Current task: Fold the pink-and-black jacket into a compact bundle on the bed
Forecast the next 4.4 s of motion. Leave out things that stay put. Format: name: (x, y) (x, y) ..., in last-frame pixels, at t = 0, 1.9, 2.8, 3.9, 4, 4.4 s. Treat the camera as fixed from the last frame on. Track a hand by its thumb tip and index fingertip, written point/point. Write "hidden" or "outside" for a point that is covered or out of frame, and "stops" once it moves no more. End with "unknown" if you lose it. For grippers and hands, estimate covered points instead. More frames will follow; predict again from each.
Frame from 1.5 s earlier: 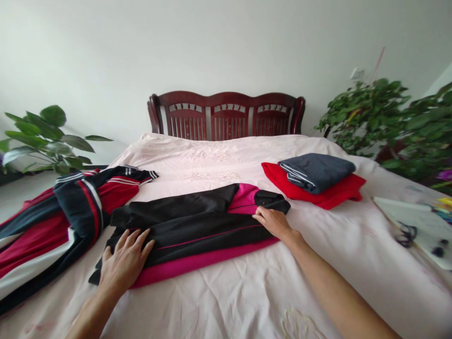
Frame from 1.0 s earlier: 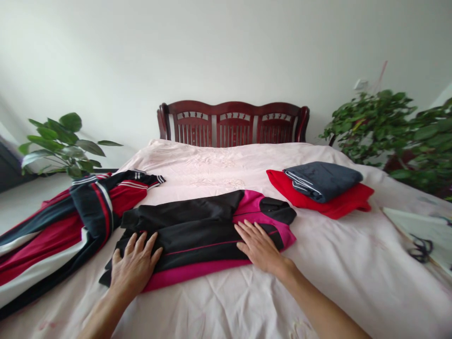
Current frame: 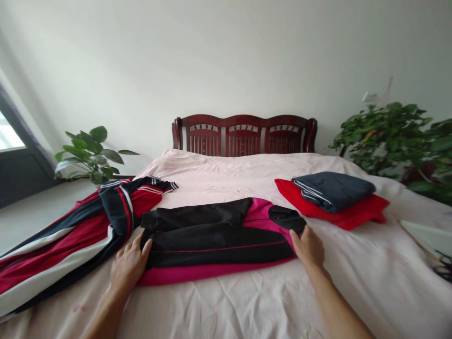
pink-and-black jacket: (218, 241) (229, 245) (225, 245) stops
left hand: (148, 241)/(142, 234) (148, 242)/(146, 237) (150, 240)/(152, 238) (166, 248)/(167, 246) (167, 248)/(166, 248) (162, 243)/(159, 252)

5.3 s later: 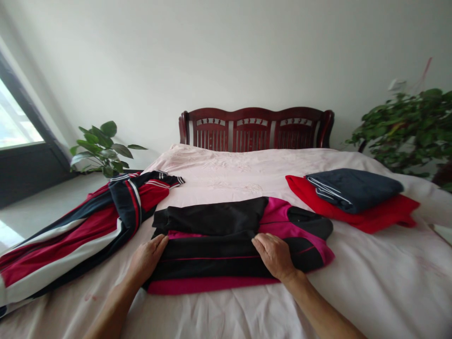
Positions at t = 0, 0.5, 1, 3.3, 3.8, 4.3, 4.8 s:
pink-and-black jacket: (232, 244) (233, 244) (229, 245) (229, 196) (230, 199) (225, 204) (225, 206)
left hand: (168, 237)/(164, 249) (163, 236)/(163, 242) (165, 230)/(160, 228) unknown
right hand: (253, 237)/(257, 245) (264, 240)/(253, 236) (278, 209)/(279, 199) (296, 248)/(300, 255) (379, 278)/(361, 267) (312, 264)/(304, 263) (237, 231)/(230, 230)

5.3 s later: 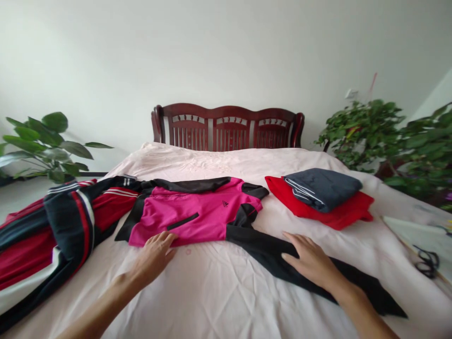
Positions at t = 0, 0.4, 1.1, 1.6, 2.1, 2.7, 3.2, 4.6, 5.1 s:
left hand: (174, 248)/(179, 238) (222, 294)/(233, 247) (146, 293)/(167, 289) (141, 325)/(152, 323) outside (222, 265)/(225, 268) (230, 295)/(238, 263) (200, 288)/(212, 279) (217, 238)/(211, 249)
right hand: (286, 253)/(281, 236) (277, 278)/(267, 261) (249, 247)/(238, 241) (272, 260)/(264, 263) (270, 292)/(255, 296) (231, 267)/(222, 245) (251, 236)/(247, 220) (288, 221)/(285, 215) (282, 188)/(280, 185)

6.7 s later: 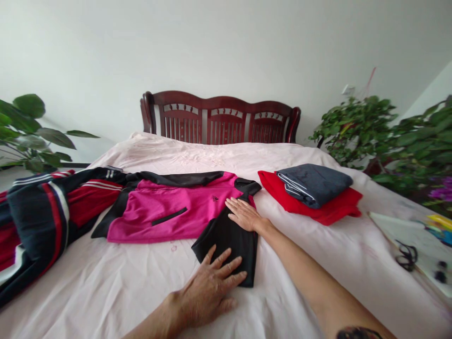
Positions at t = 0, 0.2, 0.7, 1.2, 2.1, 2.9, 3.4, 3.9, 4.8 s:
pink-and-black jacket: (192, 210) (191, 210) (191, 210) (190, 210) (190, 209) (193, 209) (193, 228) (195, 219) (197, 208)
left hand: (230, 304)/(249, 274) (232, 306)/(250, 274) (234, 311)/(251, 277) (224, 277)/(237, 267) (136, 240)/(145, 223) (117, 238)/(132, 227) (91, 274)/(114, 254) (107, 243)/(112, 221) (128, 198)/(124, 206)
right hand: (229, 214)/(226, 202) (222, 225)/(219, 210) (233, 203)/(232, 193) (225, 212)/(228, 197) (228, 215)/(227, 205) (244, 208)/(249, 201) (256, 228)/(256, 226) (293, 171)/(284, 170) (257, 195)/(255, 193)

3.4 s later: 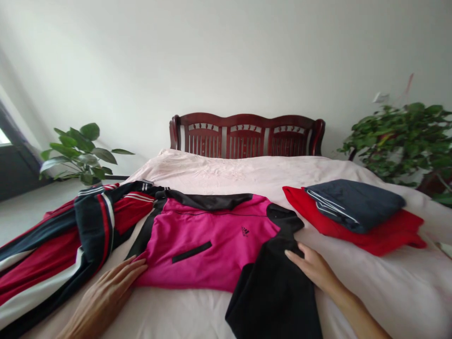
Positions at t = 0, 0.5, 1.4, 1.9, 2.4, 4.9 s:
pink-and-black jacket: (220, 245) (223, 236) (223, 224) (220, 224) stops
left hand: (130, 282)/(149, 264) (143, 252)/(147, 231) (161, 210)/(157, 217) (156, 217)/(157, 212) (175, 224)/(180, 217) (160, 211)/(156, 210)
right hand: (288, 251)/(286, 248) (327, 188)/(315, 187) (285, 213)/(282, 211) (277, 234)/(276, 228) (280, 223)/(277, 221) (247, 228)/(234, 216)

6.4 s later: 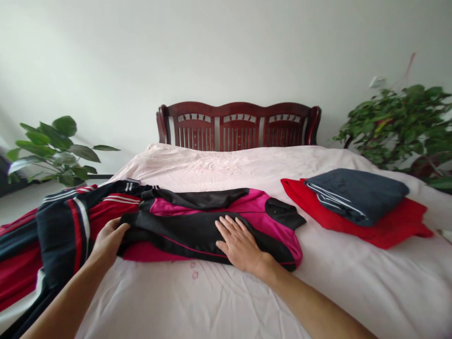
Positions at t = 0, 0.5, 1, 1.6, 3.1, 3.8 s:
pink-and-black jacket: (212, 227) (216, 229) (217, 230) (212, 228) (234, 275) (231, 271)
left hand: (134, 224)/(133, 218) (125, 221)/(125, 219) (128, 222)/(125, 222) (174, 242)/(179, 226) (123, 267)/(117, 254) (165, 251)/(163, 254)
right hand: (219, 241)/(216, 221) (251, 241)/(247, 225) (251, 241)/(247, 225) (220, 258)/(218, 235) (339, 267)/(334, 255) (239, 240)/(237, 225)

